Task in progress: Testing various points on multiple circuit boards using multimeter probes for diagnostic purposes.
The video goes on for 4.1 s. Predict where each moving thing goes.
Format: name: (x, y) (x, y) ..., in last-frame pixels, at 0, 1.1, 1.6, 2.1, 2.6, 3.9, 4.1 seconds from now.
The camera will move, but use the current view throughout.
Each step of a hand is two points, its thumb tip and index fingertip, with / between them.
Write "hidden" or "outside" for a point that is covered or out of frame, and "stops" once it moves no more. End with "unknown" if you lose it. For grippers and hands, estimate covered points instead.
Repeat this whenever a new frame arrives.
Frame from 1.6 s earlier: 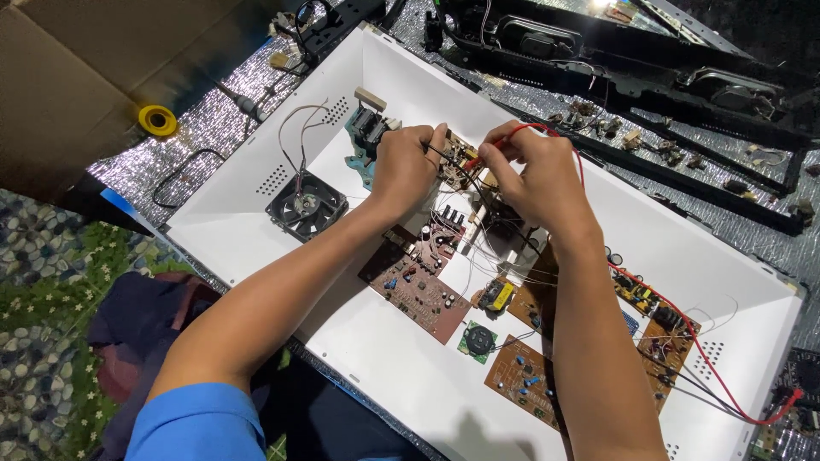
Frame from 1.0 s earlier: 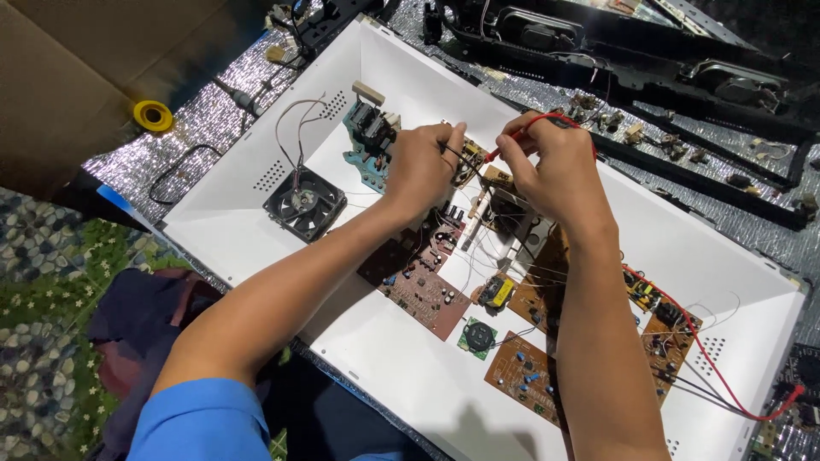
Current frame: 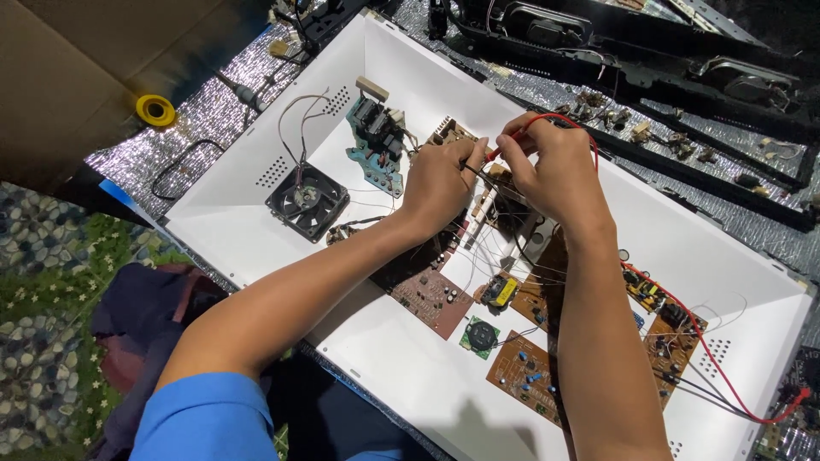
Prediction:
red multimeter probe: (504, 145) (506, 142) (508, 142) (512, 143) (552, 117) (496, 153) (495, 158)
black multimeter probe: (463, 165) (468, 172) (470, 173) (469, 173) (462, 180) (409, 223) (413, 222)
left hand: (483, 137)/(468, 178) (493, 138)/(475, 177) (494, 141)/(476, 175) (494, 142)/(480, 176) (496, 152)/(489, 184) (442, 186)/(424, 235) (447, 183)/(428, 233)
right hand: (502, 142)/(502, 140) (500, 144)/(499, 141) (501, 144)/(499, 141) (505, 142)/(505, 140) (548, 116)/(537, 129) (487, 176)/(486, 168) (478, 178)/(478, 170)

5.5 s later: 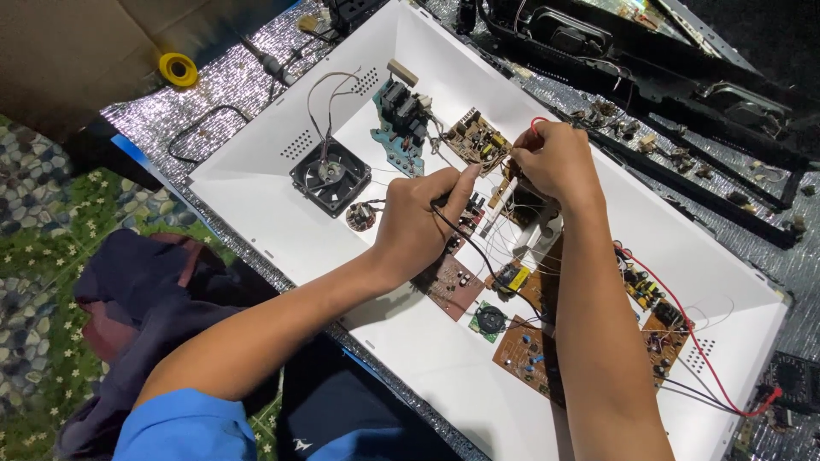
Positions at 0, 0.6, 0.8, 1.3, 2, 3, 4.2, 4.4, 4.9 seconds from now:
red multimeter probe: (530, 133) (527, 131) (524, 133) (531, 130) (524, 132) (491, 161) (559, 128) (548, 129) (541, 124)
thin white wire: hidden hidden hidden hidden hidden (499, 195) (538, 173) (530, 169) (525, 164)
right hand: (520, 156)/(518, 150) (512, 159)/(510, 150) (506, 162)/(508, 154) (516, 159)/(516, 150) (512, 164)/(511, 155) (476, 182)/(483, 179) (526, 144)/(529, 136) (514, 144)/(516, 135) (513, 138)/(516, 132)

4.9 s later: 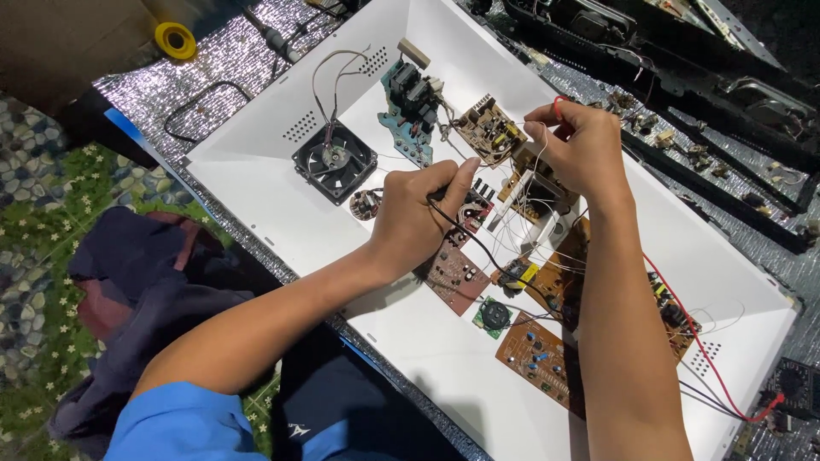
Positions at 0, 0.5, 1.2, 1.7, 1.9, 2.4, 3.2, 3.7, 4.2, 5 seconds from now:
red multimeter probe: (560, 114) (555, 111) (539, 123) (535, 121) (540, 120) (572, 121) (584, 128) (556, 130) (557, 131) (577, 174)
black multimeter probe: (437, 195) (436, 194) (436, 194) (436, 194) (436, 194) (431, 192) (477, 121) (474, 111) (469, 117) (427, 171)
left hand: (473, 163)/(452, 211) (471, 164)/(448, 211) (471, 163)/(448, 210) (469, 163)/(449, 209) (471, 164)/(451, 210) (468, 159)/(446, 208) (505, 95)/(482, 138) (490, 86)/(474, 130) (487, 90)/(472, 136) (457, 142)/(442, 191)
right hand: (529, 128)/(533, 121) (532, 127)/(534, 125) (516, 134)/(516, 126) (520, 134)/(518, 134) (523, 136)/(519, 132) (556, 147)/(545, 119) (593, 105)/(584, 111) (557, 115)/(551, 125) (561, 117)/(556, 124) (595, 154)/(585, 162)

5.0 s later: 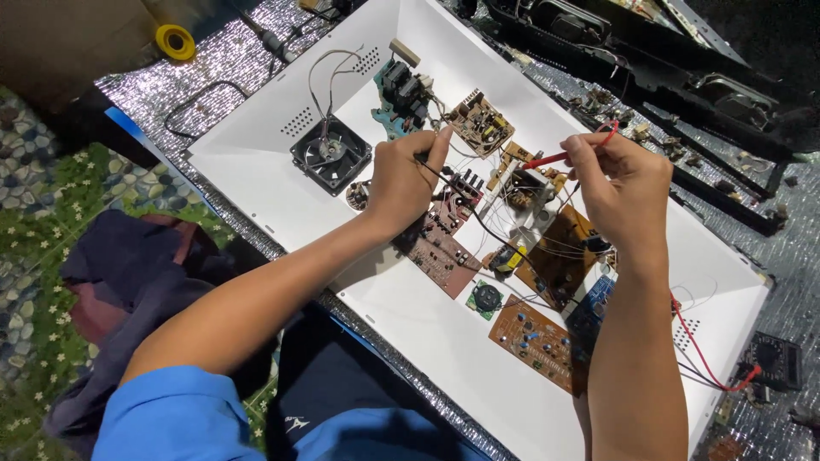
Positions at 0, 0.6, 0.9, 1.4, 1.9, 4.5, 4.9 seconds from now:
red multimeter probe: (560, 156) (593, 143) (587, 141) (587, 172) (558, 223) (729, 229) (546, 131)
black multimeter probe: (422, 158) (432, 144) (442, 144) (498, 200) (414, 260) (327, 302) (371, 245)
left hand: (449, 129)/(436, 177) (462, 118)/(438, 163) (477, 117)/(460, 164) (536, 181)/(515, 209) (455, 225)/(437, 266) (347, 261)/(357, 280) (396, 224)/(393, 239)
right hand: (576, 137)/(567, 145) (604, 129)/(597, 137) (602, 126)/(596, 132) (594, 163)/(592, 160) (573, 213)/(571, 204) (774, 269)/(756, 266) (573, 133)/(580, 122)

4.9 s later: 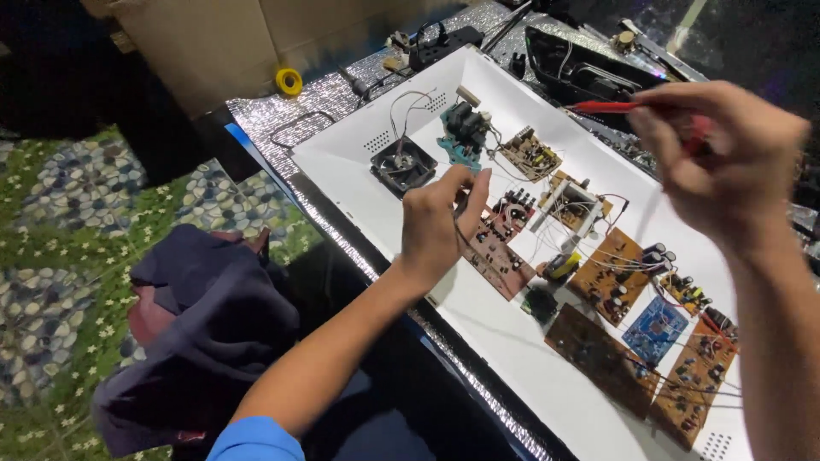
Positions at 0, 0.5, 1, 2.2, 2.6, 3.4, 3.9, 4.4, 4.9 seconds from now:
red multimeter probe: (615, 108) (511, 128) (498, 138) (503, 145) (503, 146) (511, 153) (514, 155) (517, 159) (537, 148)
black multimeter probe: (461, 199) (471, 155) (461, 148) (472, 141) (469, 141) (464, 143) (461, 145) (458, 147) (455, 149)
left hand: (487, 177)/(479, 197) (492, 139)/(482, 160) (467, 129)/(465, 150) (481, 108)/(478, 141) (476, 109)/(481, 144) (469, 118)/(476, 154) (466, 119)/(473, 156) (464, 123)/(471, 161) (460, 125)/(467, 160)
right hand: (638, 108)/(645, 97) (518, 128)/(518, 117) (505, 136)/(502, 128) (510, 153)/(503, 143) (511, 154)/(506, 143) (518, 158)/(511, 148) (521, 158)/(516, 149) (524, 162)/(520, 151) (548, 157)/(539, 145)

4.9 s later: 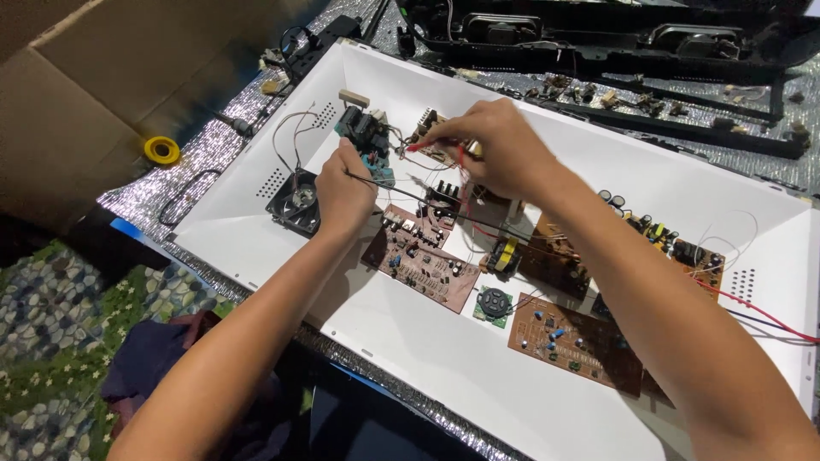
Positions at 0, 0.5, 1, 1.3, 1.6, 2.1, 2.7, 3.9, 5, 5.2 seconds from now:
red multimeter probe: (425, 143) (548, 98) (679, 171) (763, 207) outside (816, 252) (766, 275) (631, 304) (569, 305) (568, 302)
black multimeter probe: (347, 170) (341, 195) (395, 283) (400, 312) (461, 340) (547, 309) (576, 344) (496, 344) (498, 343) (513, 341)
left hand: (340, 143)/(366, 176) (341, 155)/(371, 212) (365, 264)/(385, 299) (369, 310)/(398, 276) (447, 319)/(470, 342) (531, 293)/(546, 321) (610, 303)/(596, 339) (517, 305)/(520, 338) (524, 302)/(513, 325) (534, 305)/(515, 335)
right hand: (440, 148)/(426, 139) (570, 107)/(566, 92) (720, 193)/(726, 177) outside outside outside outside/(802, 267) (664, 315)/(644, 298) (599, 320)/(573, 299) (609, 317)/(575, 299)

